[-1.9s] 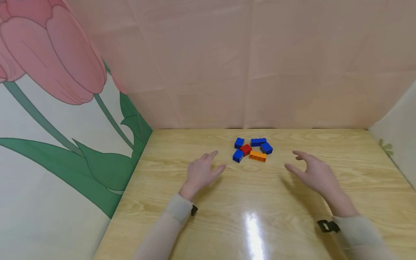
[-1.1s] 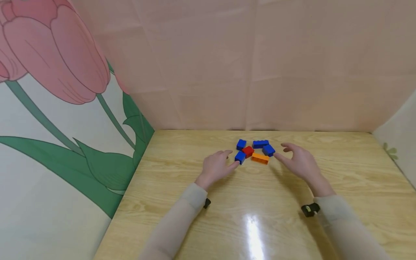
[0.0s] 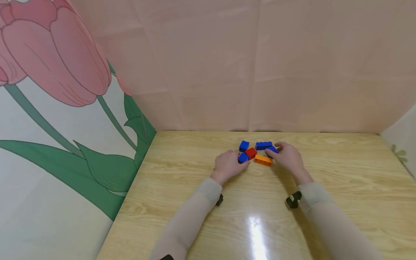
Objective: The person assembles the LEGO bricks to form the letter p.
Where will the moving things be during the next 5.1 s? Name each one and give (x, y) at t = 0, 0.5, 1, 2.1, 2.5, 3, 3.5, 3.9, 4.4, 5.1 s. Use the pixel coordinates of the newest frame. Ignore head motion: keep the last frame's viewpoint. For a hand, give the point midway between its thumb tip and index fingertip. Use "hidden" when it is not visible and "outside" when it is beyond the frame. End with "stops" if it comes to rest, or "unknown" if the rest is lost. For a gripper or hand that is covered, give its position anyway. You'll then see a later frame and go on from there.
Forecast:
small blue square brick: (243, 158) (244, 157) (244, 157) (243, 158) (248, 161) (253, 164) (256, 168) (257, 170) stops
small blue square brick: (272, 151) (272, 150) (273, 150) (281, 149) (282, 150) (283, 150) (283, 152) (282, 154) (281, 154) (271, 158)
left hand: (252, 159) (253, 159) (252, 157) (253, 159) (259, 162) (262, 165) (264, 168) (264, 171) stops
right hand: (278, 148) (277, 151) (278, 151) (285, 148) (287, 148) (289, 149) (290, 151) (290, 152) (289, 152) (279, 157)

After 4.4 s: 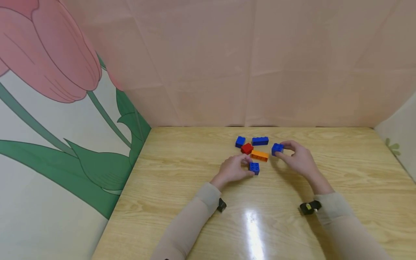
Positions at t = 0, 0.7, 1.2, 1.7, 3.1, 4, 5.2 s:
small blue square brick: (278, 149) (268, 154) (259, 159) (256, 162) stops
right hand: (286, 148) (276, 153) (267, 159) (264, 162) (262, 162) (261, 162) (273, 148)

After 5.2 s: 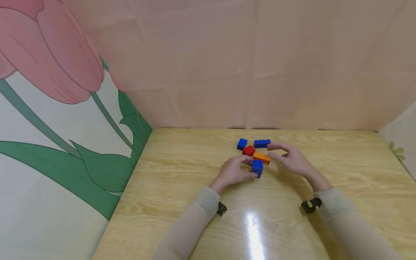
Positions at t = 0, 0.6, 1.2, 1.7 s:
right hand: (276, 150) (279, 140) (274, 138) (273, 140)

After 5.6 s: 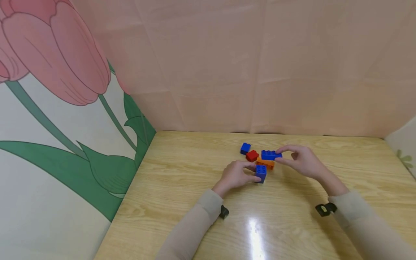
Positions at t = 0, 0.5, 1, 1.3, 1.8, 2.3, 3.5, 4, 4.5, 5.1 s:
long blue brick: (272, 155) (269, 160) (268, 164) (267, 165) stops
right hand: (284, 157) (281, 160) (279, 165) (279, 166) (279, 169) (279, 170) (279, 169) (279, 169) (285, 161) (285, 155)

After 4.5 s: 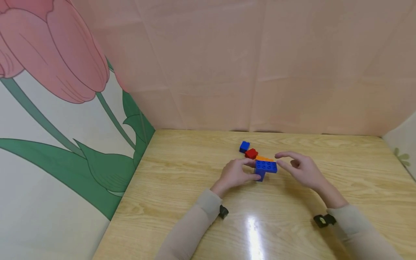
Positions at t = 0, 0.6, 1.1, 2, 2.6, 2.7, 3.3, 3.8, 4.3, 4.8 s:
right hand: (285, 159) (285, 154) (278, 153) (266, 151) (261, 152) (261, 153) (260, 155) (260, 154) (261, 153) (264, 150)

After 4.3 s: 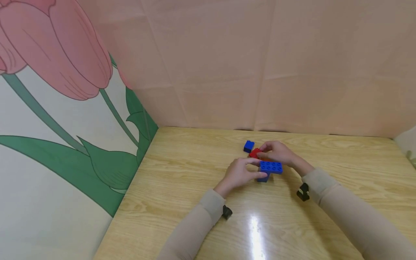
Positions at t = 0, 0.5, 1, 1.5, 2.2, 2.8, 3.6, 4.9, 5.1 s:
red square brick: (255, 153) (258, 152) (265, 149) (268, 151) (267, 157) (267, 160) stops
right hand: (266, 154) (269, 150) (277, 147) (280, 150) (279, 155) (277, 160) stops

